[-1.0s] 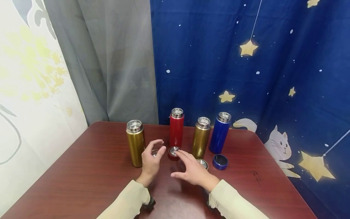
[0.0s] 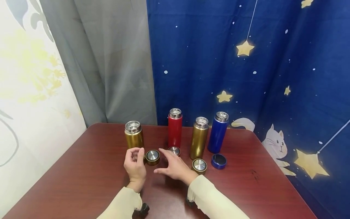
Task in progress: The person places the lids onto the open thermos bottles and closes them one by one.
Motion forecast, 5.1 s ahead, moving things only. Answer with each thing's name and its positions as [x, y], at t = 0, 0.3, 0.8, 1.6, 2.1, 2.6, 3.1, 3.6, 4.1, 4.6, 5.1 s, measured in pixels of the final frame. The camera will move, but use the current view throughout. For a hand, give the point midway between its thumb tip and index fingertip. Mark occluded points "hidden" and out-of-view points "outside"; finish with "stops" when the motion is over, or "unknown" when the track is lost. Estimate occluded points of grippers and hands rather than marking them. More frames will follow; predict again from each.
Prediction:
gold thermos lid: [153, 158] [153, 158] [153, 158] [151, 158] [151, 161] [154, 154] [153, 149] [151, 136] [145, 131] [140, 127] [138, 125]
left hand: [137, 150] [131, 151] [129, 147] [131, 143] [132, 141] [133, 141] [133, 142] [134, 143] stops
right hand: [153, 161] [149, 161] [147, 157] [149, 157] [148, 159] [151, 155] [152, 148] [150, 137] [144, 130] [139, 126] [134, 122]

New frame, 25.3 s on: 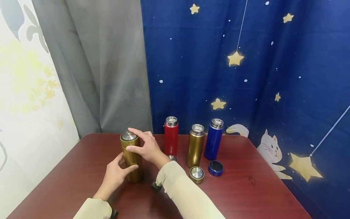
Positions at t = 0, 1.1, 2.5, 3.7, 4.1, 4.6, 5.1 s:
left hand: [129, 158] [121, 161] [145, 167] [156, 144] [158, 142] [163, 139] [165, 138]
right hand: [124, 138] [144, 146] [157, 154] [161, 160] [162, 160] [162, 161] [164, 164]

